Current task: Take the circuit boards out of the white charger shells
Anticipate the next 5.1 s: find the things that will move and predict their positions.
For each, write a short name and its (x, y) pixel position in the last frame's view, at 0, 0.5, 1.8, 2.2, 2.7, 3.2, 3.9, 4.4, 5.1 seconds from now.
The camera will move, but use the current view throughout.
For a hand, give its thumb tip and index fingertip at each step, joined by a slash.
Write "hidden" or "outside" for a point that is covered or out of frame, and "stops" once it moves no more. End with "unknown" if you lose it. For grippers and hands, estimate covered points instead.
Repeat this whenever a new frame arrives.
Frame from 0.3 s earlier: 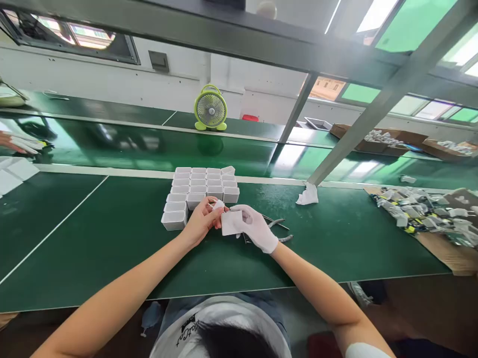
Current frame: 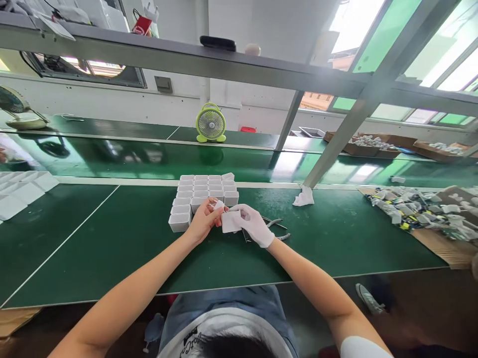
left hand: (225, 207)/(219, 203) (229, 210)/(223, 210) (224, 206)/(221, 210) (228, 210)/(224, 213) (225, 208)/(223, 213) (229, 213)/(224, 214) (227, 210)/(223, 212) (231, 218)/(224, 212) (225, 209)/(221, 212)
right hand: (232, 218)/(231, 212) (240, 207)/(232, 211) (233, 222)/(229, 217) (236, 216)/(232, 221) (237, 213)/(233, 214) (232, 219)/(231, 221) (235, 215)/(230, 218) (232, 221)/(233, 221) (237, 215)/(229, 214)

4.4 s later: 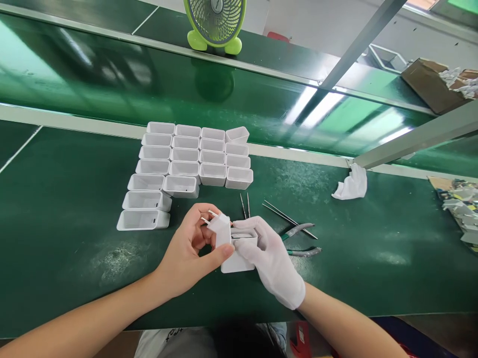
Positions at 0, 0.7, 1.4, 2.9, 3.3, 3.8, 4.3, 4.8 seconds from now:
white charger with plug cap: (235, 248) (228, 249) (236, 255) (224, 250) (222, 250) (226, 256) (327, 133) (248, 101)
left hand: (233, 242)/(220, 218) (221, 221)/(215, 214) (232, 240)/(222, 220) (229, 241)/(217, 212) (229, 242)/(218, 220) (226, 239)/(217, 217) (212, 217)/(212, 194) (216, 225)/(221, 208)
right hand: (234, 241)/(234, 231) (245, 236)/(230, 221) (249, 224)/(234, 236) (237, 243)/(230, 230) (233, 245)/(225, 237) (225, 264)/(222, 221) (321, 131)/(324, 134) (285, 162)/(287, 148)

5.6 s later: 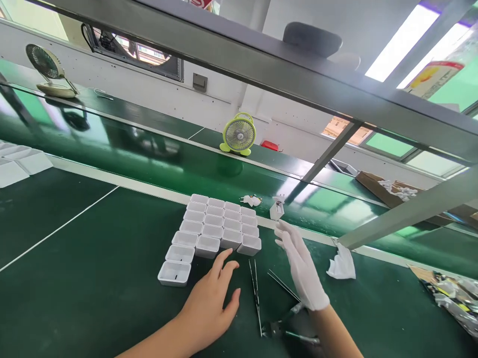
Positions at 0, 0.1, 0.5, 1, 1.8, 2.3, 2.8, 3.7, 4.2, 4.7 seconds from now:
metal tweezers: (255, 295) (255, 295) (255, 295) (257, 276) (261, 284) (281, 267) (284, 271) (287, 279) (284, 273) (296, 259)
empty white charger shell: (208, 246) (208, 246) (208, 246) (208, 246) (208, 246) (207, 249) (232, 271) (234, 283) (235, 285) (238, 284)
left hand: (233, 290)/(240, 270) (232, 288)/(240, 270) (231, 282)/(237, 266) (231, 275)/(233, 257) (227, 276)/(234, 259) (230, 274)/(233, 258) (235, 280)/(235, 257) (235, 291)/(235, 259) (239, 292)/(237, 262) (240, 292)/(237, 262)
right hand: (284, 234)/(279, 221) (293, 249)/(289, 234) (282, 266)/(281, 249) (256, 300)/(258, 305) (266, 288)/(261, 294) (291, 256)/(283, 263) (299, 254)/(290, 261) (298, 255)/(291, 264) (291, 264)/(284, 266) (321, 249)/(312, 253)

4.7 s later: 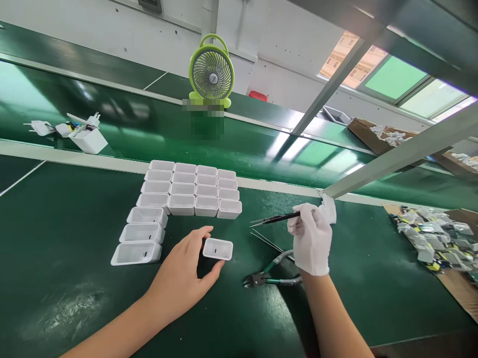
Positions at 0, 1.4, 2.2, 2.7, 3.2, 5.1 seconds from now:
metal tweezers: (276, 219) (290, 193) (291, 193) (286, 202) (274, 200) (281, 207)
left hand: (217, 259)/(213, 231) (219, 261)/(216, 233) (219, 259)/(214, 228) (217, 258)/(215, 229) (218, 258)/(215, 229) (202, 256)/(205, 239)
right hand: (304, 205)/(294, 211) (293, 206)/(293, 201) (293, 202)/(297, 197) (290, 203)/(280, 200) (284, 209)/(272, 212) (305, 203)/(312, 225)

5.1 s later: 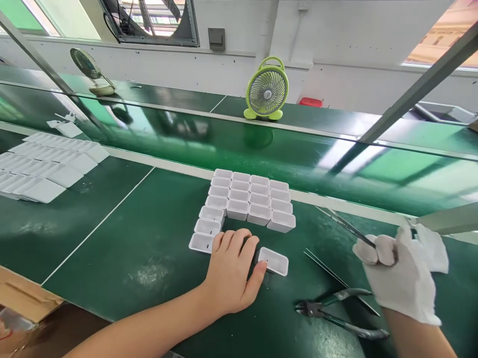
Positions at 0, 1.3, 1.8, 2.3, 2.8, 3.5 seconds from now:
metal tweezers: (348, 228) (354, 230) (353, 228) (349, 242) (349, 245) (347, 245)
empty white charger shell: (202, 243) (235, 233) stops
empty white charger shell: (207, 228) (237, 218) stops
left hand: (258, 258)/(261, 243) (229, 239)/(237, 231) (231, 240)/(235, 241) (282, 282)/(295, 280) (269, 275)/(283, 279) (267, 269)/(279, 273)
right hand: (389, 229)/(401, 261) (420, 234)/(411, 269) (413, 234)/(413, 270) (395, 227)/(406, 262) (384, 221)/(402, 260) (377, 222)/(399, 258)

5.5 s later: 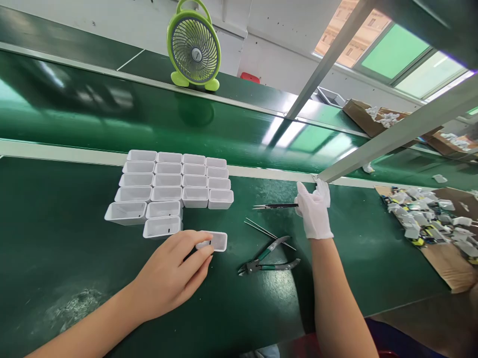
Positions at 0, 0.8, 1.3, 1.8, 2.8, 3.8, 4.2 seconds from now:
metal tweezers: hidden (261, 209) (233, 255) (233, 254) (234, 256) (235, 253) (234, 252)
empty white charger shell: (213, 242) (203, 231) (194, 224) stops
left hand: (203, 255)/(213, 253) (193, 245)/(205, 242) (180, 236)/(187, 237) (178, 235)/(185, 237) (181, 235)/(188, 237) stops

